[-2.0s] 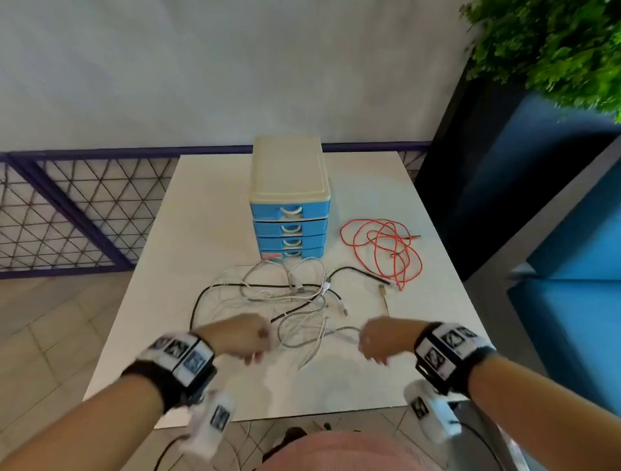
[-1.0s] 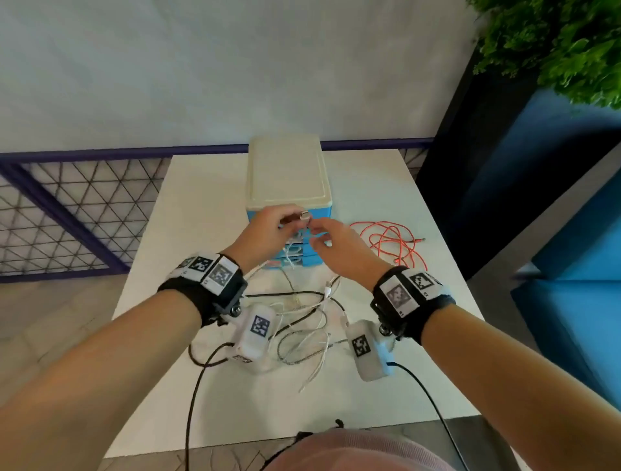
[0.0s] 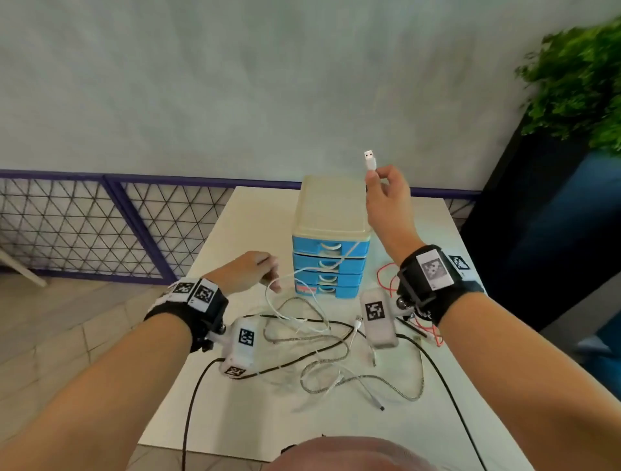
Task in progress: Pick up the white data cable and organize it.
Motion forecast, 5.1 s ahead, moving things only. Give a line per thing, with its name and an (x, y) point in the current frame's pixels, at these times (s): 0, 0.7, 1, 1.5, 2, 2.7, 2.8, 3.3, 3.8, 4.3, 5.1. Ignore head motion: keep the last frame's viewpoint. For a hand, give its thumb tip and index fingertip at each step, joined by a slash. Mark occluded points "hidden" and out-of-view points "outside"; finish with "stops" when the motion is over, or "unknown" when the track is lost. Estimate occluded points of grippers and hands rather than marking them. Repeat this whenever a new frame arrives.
white data cable: (296, 274) (312, 290) (313, 242) (336, 236) (312, 239) (311, 257) (313, 260) (324, 254) (315, 232) (306, 253) (317, 246)
left hand: (276, 258)/(274, 274) (307, 217)/(309, 224) (317, 252)/(313, 269) (304, 286)/(299, 304) (307, 237)/(318, 246) (311, 255)/(314, 262) (317, 254)/(316, 269) (305, 276)/(305, 285) (257, 239)/(256, 250) (283, 278)/(278, 283) (288, 239)/(290, 239)
right hand: (371, 171)/(369, 182) (303, 240)/(322, 243) (329, 194)/(355, 209) (405, 148)/(407, 183) (346, 185)/(363, 219) (290, 234)/(304, 246) (295, 234)/(306, 238) (328, 200)/(329, 221) (329, 222)/(344, 226) (334, 228)/(320, 224) (344, 207)/(335, 219)

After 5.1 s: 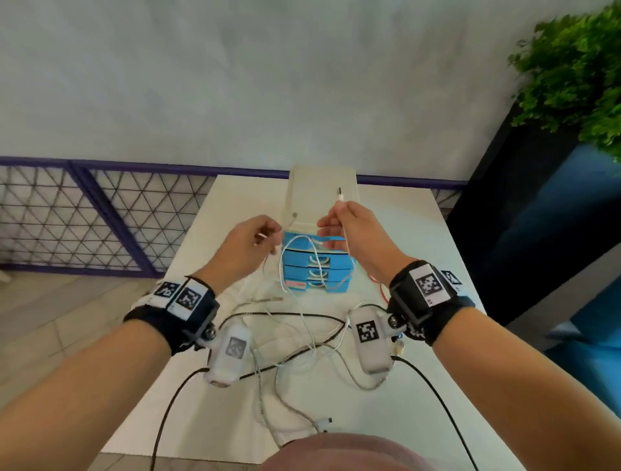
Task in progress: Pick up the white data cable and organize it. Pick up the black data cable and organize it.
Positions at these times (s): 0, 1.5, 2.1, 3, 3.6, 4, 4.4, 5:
white data cable: (309, 243) (284, 229) (313, 251) (342, 269) (335, 264) (332, 263) (301, 258) (311, 252)
black data cable: (277, 359) (277, 359) (277, 359) (277, 359) (277, 359) (292, 320) (269, 336) (275, 259)
left hand: (278, 235)/(280, 236) (172, 81)/(189, 94) (233, 245)/(241, 244) (353, 358)/(365, 350) (359, 330)/(361, 332) (329, 176)/(330, 168) (332, 208)/(336, 236) (230, 267)/(227, 282)
right hand: (337, 202)/(328, 215) (351, 152)/(338, 170) (345, 197)/(336, 207) (393, 237)/(386, 247) (386, 225)/(376, 233) (349, 183)/(335, 191) (321, 148)/(308, 159) (448, 135)/(428, 147)

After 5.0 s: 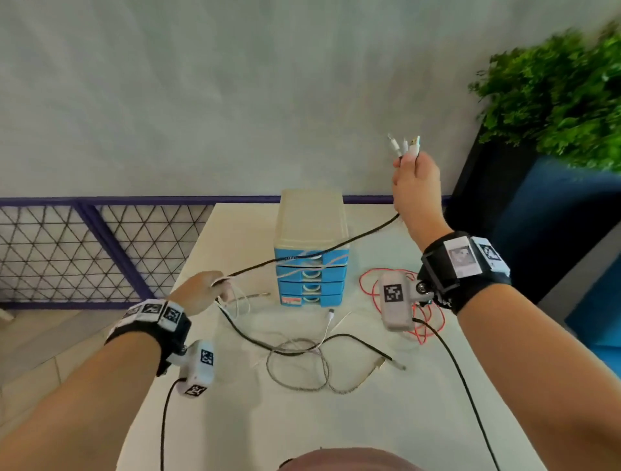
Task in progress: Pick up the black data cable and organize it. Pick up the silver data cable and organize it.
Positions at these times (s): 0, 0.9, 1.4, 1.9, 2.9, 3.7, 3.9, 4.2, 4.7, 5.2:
white data cable: (301, 264) (311, 250) (298, 210) (305, 263) (303, 299) (294, 282) (275, 275) (299, 267) (295, 270) (302, 286)
black data cable: (262, 264) (262, 231) (272, 150) (291, 232) (276, 293) (269, 302) (277, 308) (275, 305) (294, 295) (284, 294)
silver braided data cable: (301, 369) (301, 369) (301, 369) (301, 369) (265, 330) (248, 402) (255, 413) (265, 404) (281, 225) (313, 383)
left hand: (228, 284)/(225, 299) (260, 267)/(256, 277) (253, 234)/(246, 246) (210, 243)/(197, 209) (345, 395)/(339, 383) (276, 207)/(275, 212) (286, 202)/(286, 215) (297, 237)/(292, 264) (224, 210)/(214, 220) (280, 356)/(268, 370)
right hand: (410, 154)/(394, 165) (301, 199)/(307, 216) (329, 178)/(327, 197) (333, 221)/(326, 219) (362, 243)/(354, 245) (314, 189)/(300, 202) (285, 189)/(269, 199) (328, 173)/(314, 187) (385, 173)/(369, 184) (340, 212)/(333, 218)

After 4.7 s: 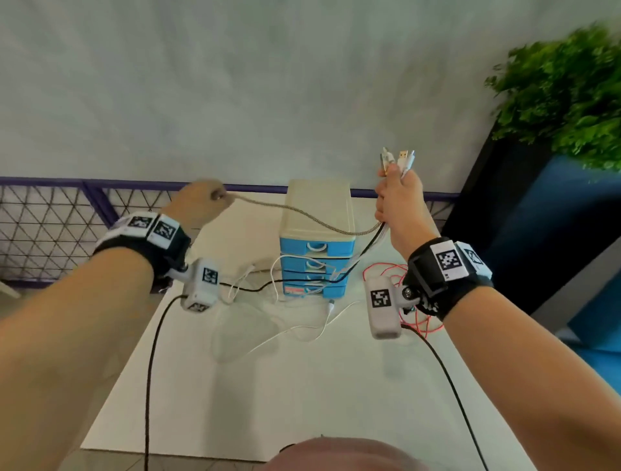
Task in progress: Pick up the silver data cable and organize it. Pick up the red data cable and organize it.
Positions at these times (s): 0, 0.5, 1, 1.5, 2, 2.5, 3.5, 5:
white data cable: (301, 258) (307, 275) (324, 284) (342, 281) (295, 257) (315, 250) (291, 240) (298, 236)
black data cable: (301, 282) (288, 284) (289, 287) (297, 290) (298, 294) (302, 263) (277, 240) (246, 262)
silver braided data cable: (291, 209) (318, 368) (330, 321) (311, 355) (295, 352) (301, 332) (274, 195) (319, 265)
thin white data cable: (277, 335) (277, 335) (267, 300) (289, 281) (272, 278) (299, 288) (256, 268) (297, 229)
left hand: (232, 196)/(222, 205) (282, 343)/(270, 357) (318, 343)/(313, 338) (312, 263)/(302, 282) (297, 212)/(302, 226) (329, 257)/(313, 272) (241, 223)/(243, 214) (348, 240)/(350, 256)
right hand: (396, 164)/(380, 175) (348, 203)/(341, 208) (365, 216)/(358, 225) (356, 205)/(355, 213) (304, 184)/(287, 191) (341, 157)/(330, 168) (316, 212)/(312, 224) (384, 322)/(386, 317)

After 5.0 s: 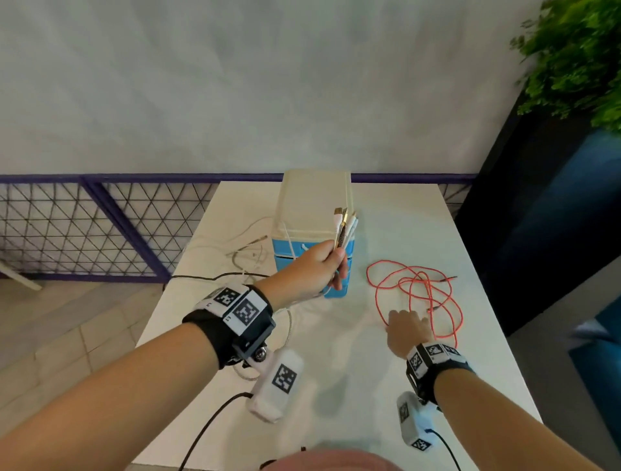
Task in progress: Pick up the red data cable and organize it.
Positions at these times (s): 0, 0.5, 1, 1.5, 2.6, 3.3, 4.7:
white data cable: (286, 243) (312, 266) (261, 283) (256, 285) (263, 292) (302, 262) (324, 290)
black data cable: (228, 275) (325, 237) (262, 293) (261, 280) (260, 292) (270, 304) (324, 290)
silver braided data cable: (277, 320) (289, 309) (262, 319) (249, 301) (253, 309) (271, 341) (319, 290)
thin white data cable: (254, 267) (290, 299) (260, 309) (249, 299) (253, 319) (265, 330) (297, 291)
red data cable: (415, 294) (375, 311) (357, 328) (351, 317) (281, 368) (287, 368) (295, 358)
left hand: (343, 246)/(345, 264) (339, 214)/(342, 232) (291, 227)/(291, 244) (287, 201)/(293, 218) (294, 217)/(308, 227) (303, 257)/(301, 288) (310, 265)/(294, 279)
right hand: (389, 325)/(392, 319) (356, 231)/(352, 244) (400, 213)/(398, 204) (314, 308)/(312, 318) (294, 197)/(276, 227) (364, 164)/(350, 183) (320, 217)/(300, 227)

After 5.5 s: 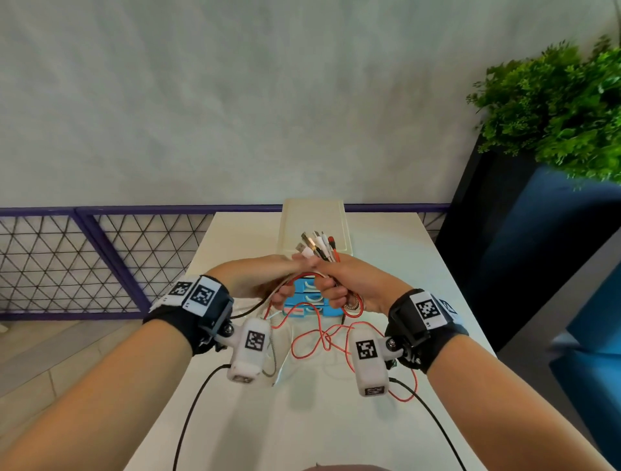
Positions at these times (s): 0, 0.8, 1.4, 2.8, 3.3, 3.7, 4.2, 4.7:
white data cable: (310, 276) (313, 248) (337, 277) (330, 281) (345, 278) (345, 281) (342, 290) (350, 297)
black data cable: (281, 289) (297, 278) (335, 277) (318, 292) (337, 305) (341, 291) (337, 293) (347, 302)
silver braided data cable: (286, 286) (297, 278) (338, 280) (318, 292) (327, 298) (343, 291) (337, 292) (350, 297)
thin white data cable: (286, 296) (294, 282) (336, 280) (313, 294) (317, 294) (339, 293) (332, 292) (347, 300)
red data cable: (328, 335) (327, 340) (324, 341) (324, 348) (284, 340) (314, 355) (299, 338) (302, 329)
left hand: (320, 261)/(311, 278) (306, 263)/(301, 282) (314, 276)/(319, 268) (307, 315)/(295, 320) (284, 331)/(278, 281) (356, 301)/(353, 312) (319, 267)/(314, 305) (324, 262)/(312, 275)
right hand: (311, 254)/(309, 275) (333, 241)/(329, 255) (314, 234)/(320, 257) (376, 192)/(372, 215) (376, 181)/(380, 205) (353, 206)/(358, 214) (363, 215)/(366, 223) (329, 250)/(322, 262)

